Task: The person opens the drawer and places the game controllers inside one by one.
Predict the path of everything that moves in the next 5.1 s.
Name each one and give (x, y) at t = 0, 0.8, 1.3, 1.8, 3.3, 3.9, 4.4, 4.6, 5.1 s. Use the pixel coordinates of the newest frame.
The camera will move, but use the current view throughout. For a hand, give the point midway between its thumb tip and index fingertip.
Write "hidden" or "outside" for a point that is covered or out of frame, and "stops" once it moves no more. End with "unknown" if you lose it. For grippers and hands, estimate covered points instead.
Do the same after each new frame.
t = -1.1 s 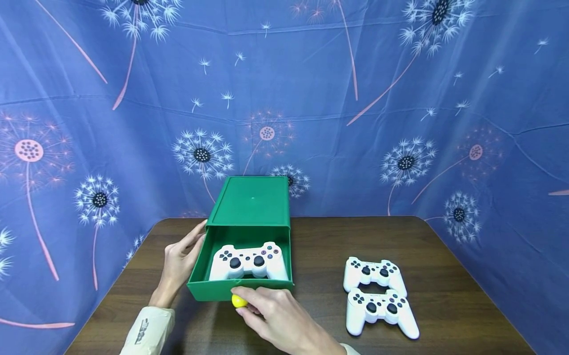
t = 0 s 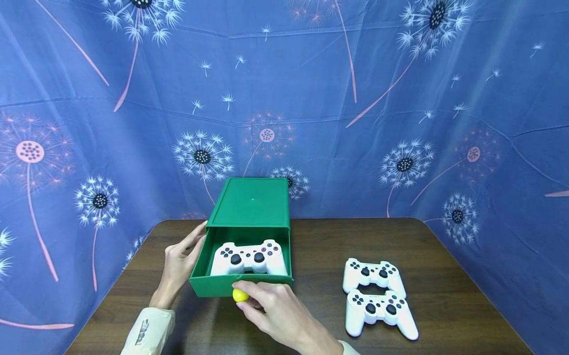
green drawer with yellow knob: (228, 283) (229, 273) (232, 264) (232, 256) (235, 244) (236, 241) stops
right hand: (238, 302) (240, 291) (241, 281) (243, 271) (244, 258) (245, 253) (246, 251) stops

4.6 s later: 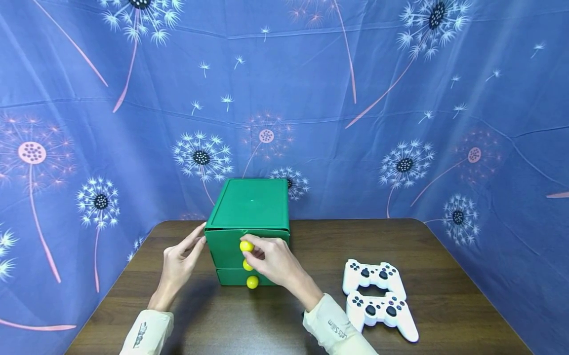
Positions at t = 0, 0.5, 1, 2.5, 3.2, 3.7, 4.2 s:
right hand: (245, 252) (245, 249) (246, 249) (248, 270) (248, 271) (247, 277) (246, 283)

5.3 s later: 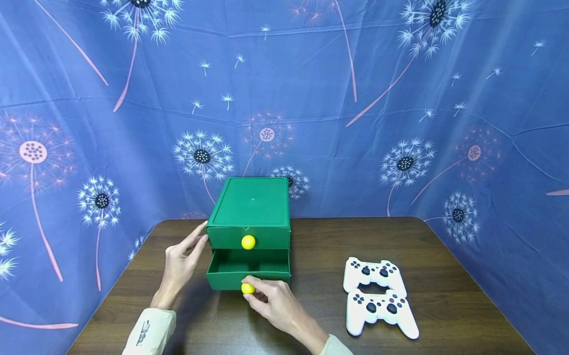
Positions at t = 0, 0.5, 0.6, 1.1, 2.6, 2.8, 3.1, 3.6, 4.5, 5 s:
green drawer with yellow knob: (236, 279) (235, 286) (236, 287) (235, 296) (234, 309) stops
right hand: (247, 295) (246, 303) (246, 305) (245, 316) (243, 330) (247, 328) (263, 332) (316, 313) (406, 275) (410, 277)

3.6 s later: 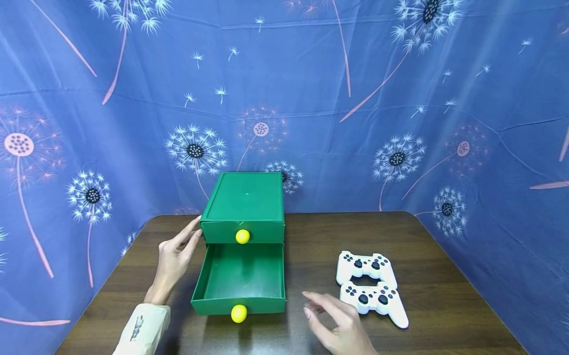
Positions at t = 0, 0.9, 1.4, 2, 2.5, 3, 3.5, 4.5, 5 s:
right hand: (310, 306) (397, 268) (401, 270) (397, 271) (394, 273) (394, 273) (395, 273) (395, 268) (391, 266)

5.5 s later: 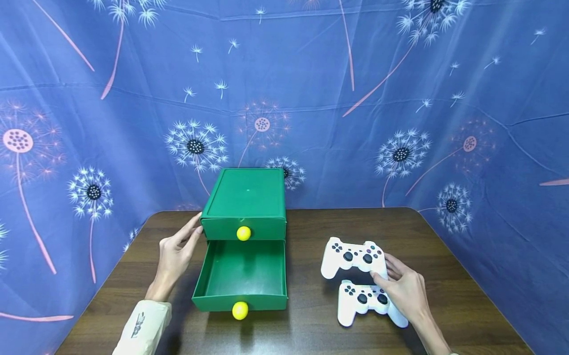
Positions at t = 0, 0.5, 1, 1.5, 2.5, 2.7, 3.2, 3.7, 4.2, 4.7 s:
white game controller: (357, 253) (344, 256) (330, 257) (315, 257) (286, 258) (279, 259) (270, 263) (266, 263) stops
right hand: (387, 265) (377, 267) (364, 267) (348, 267) (319, 265) (312, 265) (305, 269) (300, 268) (295, 267) (292, 267)

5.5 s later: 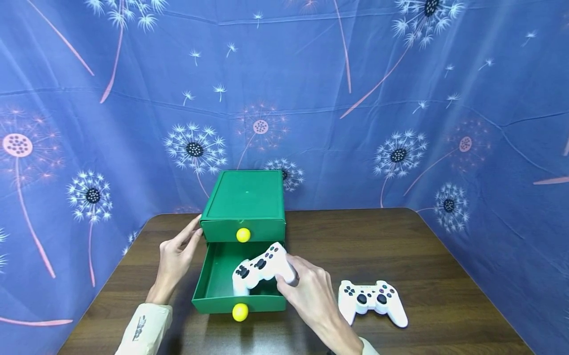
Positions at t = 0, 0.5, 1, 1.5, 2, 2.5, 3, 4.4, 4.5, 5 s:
white game controller: (258, 265) (249, 266) (244, 266) (245, 273) stops
right hand: (286, 268) (279, 270) (275, 268) (275, 270) (273, 277) (261, 307) (242, 321) (238, 317) (239, 315) (240, 311)

